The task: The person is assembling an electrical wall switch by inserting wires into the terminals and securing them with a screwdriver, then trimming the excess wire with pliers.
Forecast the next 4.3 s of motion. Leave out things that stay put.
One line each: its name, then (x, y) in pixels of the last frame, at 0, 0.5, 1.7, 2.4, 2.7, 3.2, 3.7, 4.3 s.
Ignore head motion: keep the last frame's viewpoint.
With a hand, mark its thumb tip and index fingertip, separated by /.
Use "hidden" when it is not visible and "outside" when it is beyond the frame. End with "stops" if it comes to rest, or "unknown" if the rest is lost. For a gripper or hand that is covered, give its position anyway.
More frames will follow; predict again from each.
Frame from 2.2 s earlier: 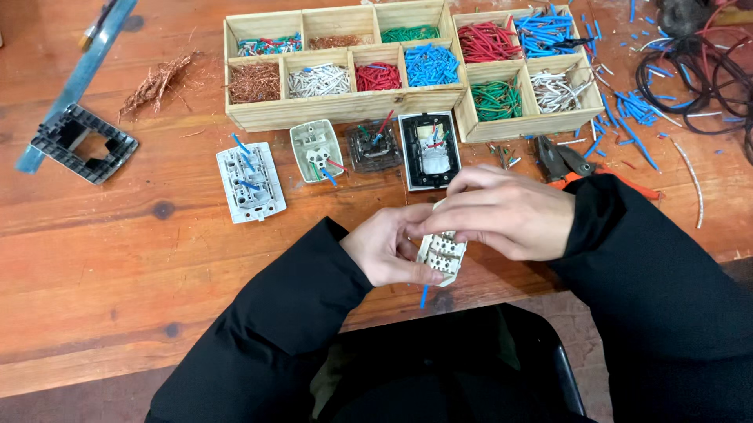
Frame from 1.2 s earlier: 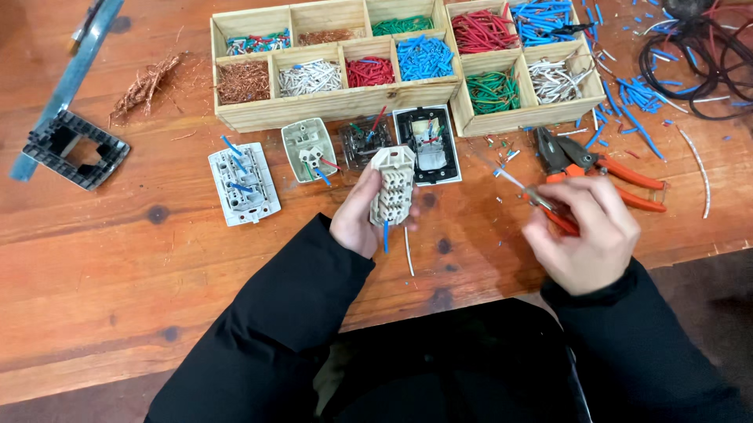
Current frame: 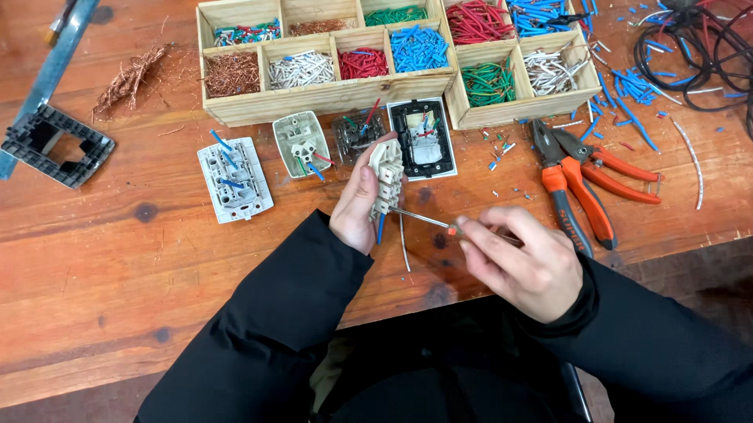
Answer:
orange-handled screwdriver: (454, 229) (450, 231) (444, 220) (446, 215) (446, 214) (448, 217) stops
left hand: (364, 163)/(389, 134) (359, 163)/(382, 131) (346, 163)/(363, 126) (348, 156)/(366, 118) (353, 158)/(370, 120) (354, 158)/(376, 123) (354, 158)/(374, 122) (360, 166)/(381, 129)
right hand: (472, 237)/(465, 229) (464, 237)/(459, 231) (444, 221)/(445, 213) (445, 223)/(450, 215) (443, 221)/(448, 206) (441, 221)/(446, 206) (443, 223)/(446, 209) (443, 223)/(443, 220)

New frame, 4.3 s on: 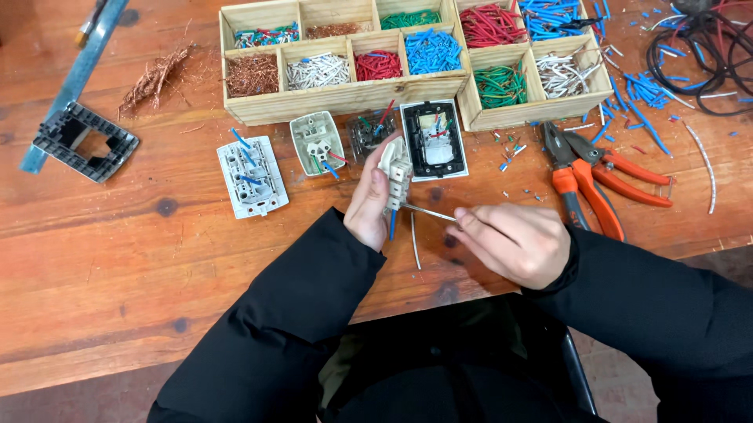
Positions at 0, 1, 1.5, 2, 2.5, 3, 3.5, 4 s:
orange-handled screwdriver: (460, 221) (467, 207) (462, 210) (462, 212) (465, 214) stops
right hand: (455, 222)/(456, 219) (477, 210)/(465, 211) (468, 221)/(465, 211) (463, 216)/(463, 207) (463, 221)/(464, 210) (467, 218)/(467, 211) (464, 216)/(463, 207) (472, 215)/(472, 209)

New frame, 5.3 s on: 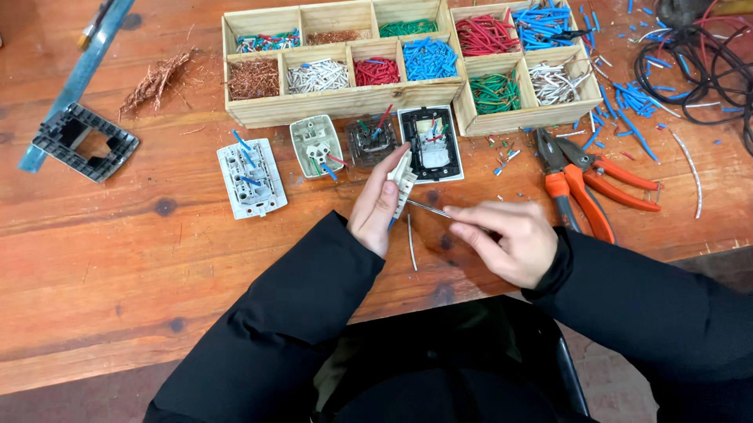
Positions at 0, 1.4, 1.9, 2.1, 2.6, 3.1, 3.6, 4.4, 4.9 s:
white switch module with blue wire: (402, 184) (378, 206) (381, 203) (379, 203) (384, 204) (382, 212) stops
orange-handled screwdriver: (454, 216) (469, 240) (453, 240) (450, 242) (450, 241) (445, 249) (446, 237) stops
left hand: (388, 178)/(404, 143) (356, 175)/(414, 179) (346, 176)/(416, 181) (359, 178)/(415, 183) (370, 189)/(414, 169) (370, 212)/(405, 199) (370, 214)/(399, 202) (370, 218)/(400, 206) (369, 210)/(397, 199)
right hand: (455, 224)/(444, 216) (475, 238)/(470, 245) (462, 238)/(455, 246) (461, 240)/(452, 249) (458, 246)/(449, 255) (452, 252)/(440, 241) (448, 241)/(445, 227) (455, 239)/(455, 231) (453, 239)/(454, 232)

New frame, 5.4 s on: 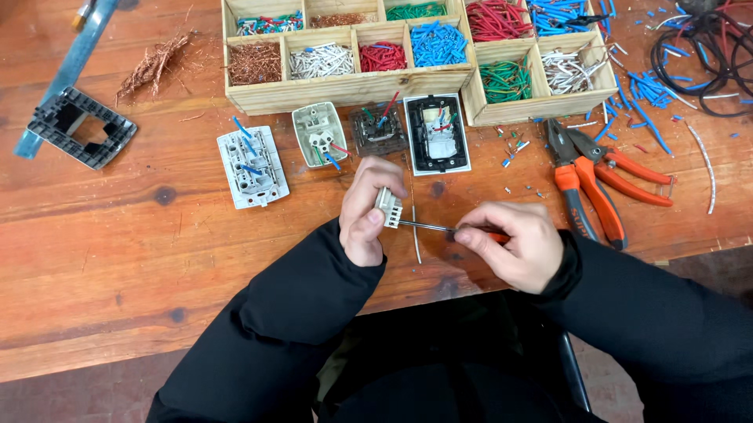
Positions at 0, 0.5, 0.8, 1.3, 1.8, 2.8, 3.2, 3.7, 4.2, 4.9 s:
white switch module with blue wire: (388, 207) (390, 209) (391, 210) (390, 216) (389, 218) (389, 208) (391, 210) (393, 215) (372, 183) (374, 170)
orange-handled screwdriver: (454, 230) (458, 234) (457, 240) (460, 237) (458, 236) (457, 245) (446, 238) (440, 240) (459, 232) (508, 169)
left hand: (377, 209)/(406, 196) (378, 212)/(407, 197) (378, 211)/(409, 198) (377, 220)/(408, 204) (377, 225)/(410, 209) (376, 214)/(411, 198) (379, 214)/(409, 201) (383, 217)/(414, 208) (354, 176)/(386, 162) (342, 139)/(371, 133)
right hand: (457, 231)/(460, 228) (450, 245)/(460, 226) (450, 244)/(450, 231) (456, 237)/(462, 224) (458, 238)/(465, 229) (446, 251)/(450, 235) (448, 247)/(441, 237) (445, 246)/(430, 239) (449, 250)/(437, 221) (508, 186)/(508, 171)

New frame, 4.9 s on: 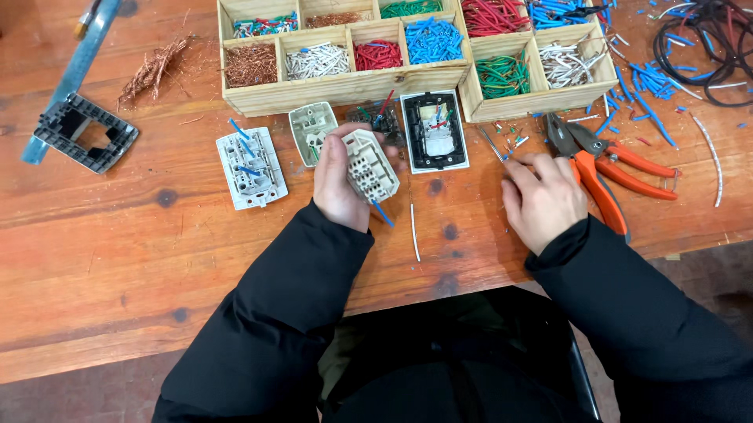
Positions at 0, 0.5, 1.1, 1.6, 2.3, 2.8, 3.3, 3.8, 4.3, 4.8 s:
white switch module with blue wire: (369, 167) (354, 162) (356, 160) (357, 162) (365, 164) (364, 165) (366, 164) stops
white wire with stripped end: (413, 228) (415, 218) (459, 218) (433, 239) (432, 234) (428, 229) (428, 229) (425, 229) (424, 229) (418, 229)
left hand: (337, 136)/(366, 129) (329, 138)/(345, 121) (317, 146)/(340, 111) (277, 153)/(332, 111) (288, 156)/(345, 113) (289, 162)/(352, 115) (294, 163)/(355, 116) (292, 164)/(359, 118) (293, 165)/(363, 122) (294, 167)/(366, 122)
right hand: (506, 180)/(506, 164) (412, 230)/(415, 201) (465, 224)/(456, 213) (442, 244)/(430, 237) (440, 238)/(428, 228) (435, 232)/(425, 223) (436, 232)/(424, 225) (430, 232)/(422, 224) (428, 234)/(421, 224) (421, 233)/(416, 220)

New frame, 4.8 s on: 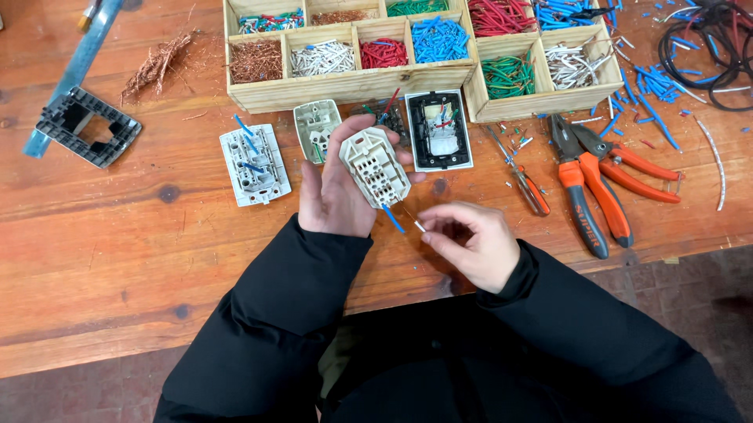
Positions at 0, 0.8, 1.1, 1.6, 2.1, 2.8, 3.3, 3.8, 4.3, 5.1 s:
white switch module with blue wire: (375, 168) (378, 169) (379, 169) (377, 168) (377, 168) (380, 169) (382, 172) (388, 170) (402, 170) (415, 177)
white wire with stripped end: (422, 229) (414, 226) (417, 223) (418, 223) (418, 223) (411, 215) (410, 209) (413, 204) (426, 221) (429, 225)
left hand: (300, 165)/(372, 121) (302, 169)/(376, 123) (302, 167)/(375, 123) (306, 168)/(372, 122) (305, 169)/(372, 122) (312, 174)/(379, 126) (322, 174)/(383, 127) (350, 174)/(387, 124) (429, 203)/(393, 121) (434, 209)/(413, 130)
right hand: (425, 233)/(420, 220) (416, 230)/(412, 215) (417, 229)/(416, 216) (421, 229)/(418, 216) (415, 230)/(415, 211) (410, 215)/(410, 199) (409, 209)/(414, 190) (409, 205)/(419, 186) (428, 206)/(436, 183) (445, 168)/(431, 163)

